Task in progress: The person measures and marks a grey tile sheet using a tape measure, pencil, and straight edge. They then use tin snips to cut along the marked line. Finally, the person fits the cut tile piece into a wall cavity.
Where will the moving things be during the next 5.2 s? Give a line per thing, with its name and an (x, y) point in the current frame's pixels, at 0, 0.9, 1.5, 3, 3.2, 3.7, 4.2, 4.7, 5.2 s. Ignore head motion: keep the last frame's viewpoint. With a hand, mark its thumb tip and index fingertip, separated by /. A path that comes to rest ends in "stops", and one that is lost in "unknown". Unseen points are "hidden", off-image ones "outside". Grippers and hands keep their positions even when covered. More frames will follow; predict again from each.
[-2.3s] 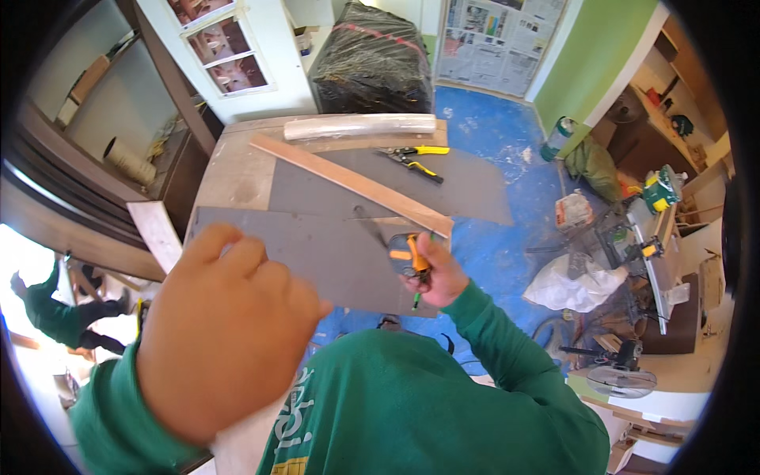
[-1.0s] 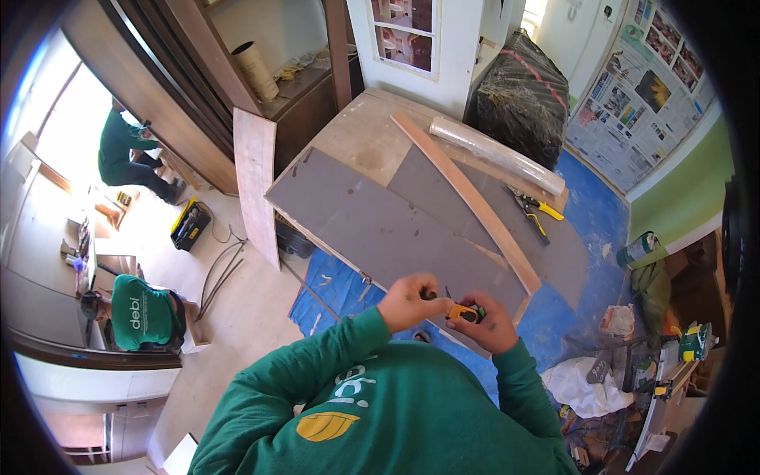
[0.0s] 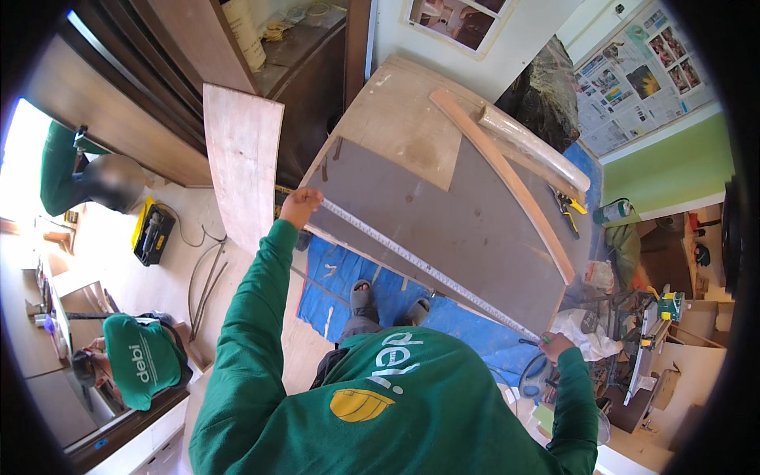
orange and black tape measure: (546, 342) (521, 328) (520, 328) (498, 323) (499, 323) (497, 320) (497, 320) (491, 315) (487, 308)
green pencil: (545, 340) hidden hidden hidden hidden hidden (494, 320) (486, 315) (486, 309)
long grey tile sheet: (442, 235) (442, 235) (442, 235) (411, 235) (419, 232) stops
left hand: (319, 196)/(320, 195) (296, 203)/(294, 203) (300, 195)/(298, 195) (270, 209)/(271, 200) (286, 219)/(273, 208) (435, 323)/(455, 313) (452, 332)/(474, 319) (462, 338)/(480, 317) (459, 327)/(477, 307)
right hand: (540, 346)/(540, 345) (520, 332)/(521, 331) (517, 331)/(518, 331) (496, 325)/(497, 319) (495, 325)/(497, 321) (493, 323)/(495, 319) (493, 322)/(495, 319) (486, 319)/(489, 313) (483, 310)/(490, 306)

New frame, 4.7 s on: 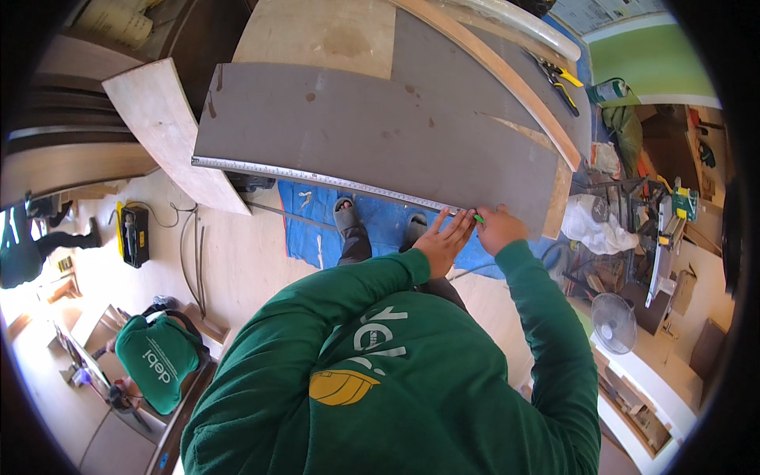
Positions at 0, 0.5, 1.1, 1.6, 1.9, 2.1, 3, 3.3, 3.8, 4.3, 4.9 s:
green pencil: (479, 218) (478, 211) (479, 212) (484, 210) (484, 210) (484, 211) (483, 206) (483, 205) (485, 206) stops
left hand: (455, 251)/(471, 223) (449, 237)/(465, 211) (445, 238)/(466, 213) (444, 238)/(465, 210) (447, 238)/(465, 211) (447, 238)/(464, 213) (452, 232)/(468, 209) (454, 230)/(468, 207) (457, 232)/(470, 207) (456, 236)/(468, 210) (456, 236)/(469, 214)
right hand: (480, 224)/(483, 215) (473, 213)/(482, 207) (473, 212)/(483, 212) (471, 209)/(482, 210) (471, 209)/(484, 210) (470, 209)/(484, 211) (469, 205)/(484, 207) (470, 203)/(485, 204) (471, 205)/(487, 204) (473, 207)/(487, 208) (508, 184)/(472, 192)

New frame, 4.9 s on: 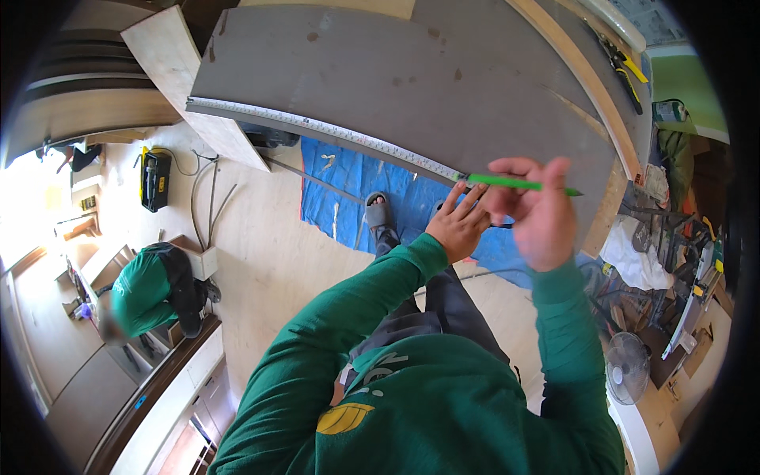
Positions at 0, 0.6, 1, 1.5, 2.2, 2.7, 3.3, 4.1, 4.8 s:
orange and black tape measure: (516, 204) (523, 211) (523, 206) (525, 216) stops
green pencil: (520, 184) (465, 196) (457, 203) (454, 176) (438, 197) stops
left hand: (476, 226)/(496, 201) (491, 231)/(501, 209) (485, 220)/(493, 198) (487, 225)/(498, 204) (477, 204)/(498, 197) (476, 201)/(498, 195) (478, 203)/(495, 194) stops
right hand: (550, 160)/(499, 165) (436, 205)/(442, 199) (453, 205)/(438, 173) (428, 173)/(420, 159) (406, 177)/(414, 172) stops

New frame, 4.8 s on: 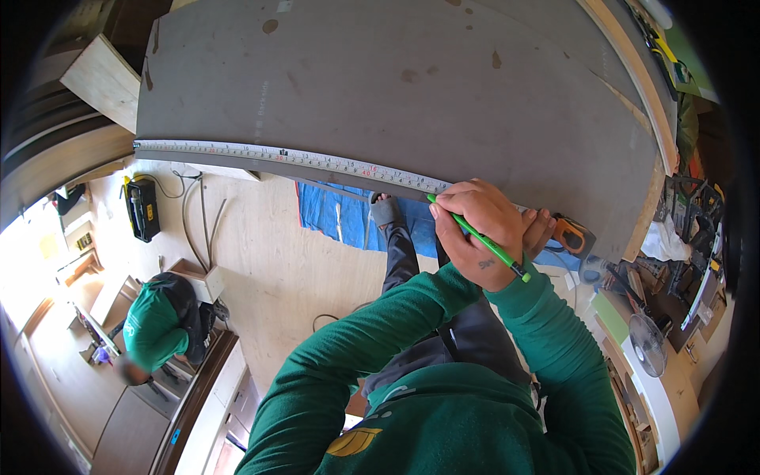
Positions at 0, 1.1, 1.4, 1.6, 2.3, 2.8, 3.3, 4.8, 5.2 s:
orange and black tape measure: (572, 236) (555, 223) (545, 215) (538, 208) (552, 225) (563, 212) (601, 106) (600, 89) (599, 88)
green pencil: (479, 236) (571, 244) (555, 233) (544, 217) (549, 215) (564, 214) (597, 126) (591, 105) (588, 108)
left hand: (517, 219)/(536, 208) (512, 247)/(535, 220) (516, 237)/(533, 207) (521, 227)/(529, 203) (452, 188)/(461, 161) (375, 146)/(386, 136) (415, 25)/(423, 29) (408, 10)/(409, 6) (408, 11)/(408, 3)
right hand: (437, 210)/(443, 202) (549, 238)/(563, 214) (547, 226)/(551, 212) (546, 217)/(547, 206) (544, 214)/(546, 202) (557, 208)/(559, 202) (602, 125)/(597, 113) (589, 97)/(588, 91) (588, 96)/(586, 91)

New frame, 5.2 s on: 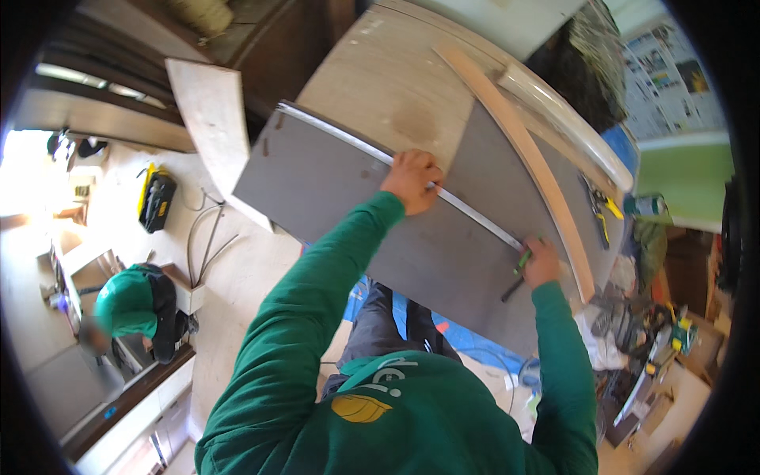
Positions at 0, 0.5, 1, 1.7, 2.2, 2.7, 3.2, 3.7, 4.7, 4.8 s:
green pencil: (524, 259) (521, 254) (526, 255) (504, 240) (490, 239) stops
left hand: (435, 188)/(437, 184) (442, 208)/(454, 198) (505, 286)/(518, 253) stops
right hand: (526, 252)/(526, 248) (524, 254)/(523, 249) (525, 247)/(528, 245) (489, 224)/(489, 217) (469, 224)/(476, 221) stops

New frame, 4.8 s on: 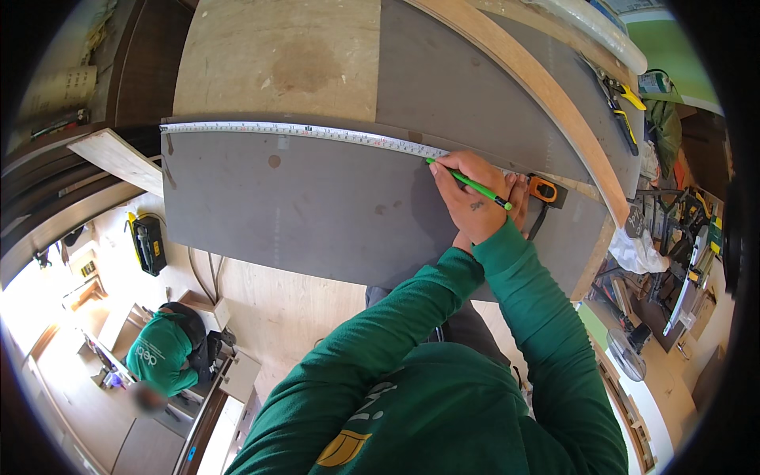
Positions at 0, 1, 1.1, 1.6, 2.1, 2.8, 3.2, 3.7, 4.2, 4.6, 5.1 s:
orange and black tape measure: (546, 190) (535, 189) (533, 185) (524, 178) (514, 173) (620, 226) (662, 130) (584, 81) (597, 89) stops
green pencil: (470, 183) (540, 206) (538, 195) (516, 177) (508, 182) (599, 226) (657, 136) (587, 77) (582, 150) (619, 153) (551, 354)
long wooden straight edge: (536, 80) (536, 80) (536, 80) (536, 80) (536, 80) (536, 80) (536, 80) (536, 80) (536, 80) (523, 46) (576, 217)
long grey tile sheet: (378, 207) (378, 207) (378, 207) (378, 207) (378, 207) (378, 207) (378, 207) (378, 207) (378, 207) (378, 207) (365, 183)
left hand: (523, 230)/(522, 184) (518, 233)/(520, 185) (517, 229)/(519, 181) (485, 174)/(492, 151) (446, 154)/(447, 147) (592, 219)/(597, 193) (494, 367)/(499, 348) (441, 368)/(445, 366) (431, 355)/(431, 350) (374, 330)/(366, 316) (345, 268)/(355, 237)
right hand: (434, 167)/(442, 165) (531, 194)/(534, 178) (533, 194)/(527, 173) (516, 185)/(510, 175) (512, 188)/(505, 172) (596, 219)/(599, 207) (655, 132)/(659, 120) (574, 81)/(584, 58) (567, 153)/(582, 120) (604, 158)/(619, 124) (529, 338)/(553, 326)

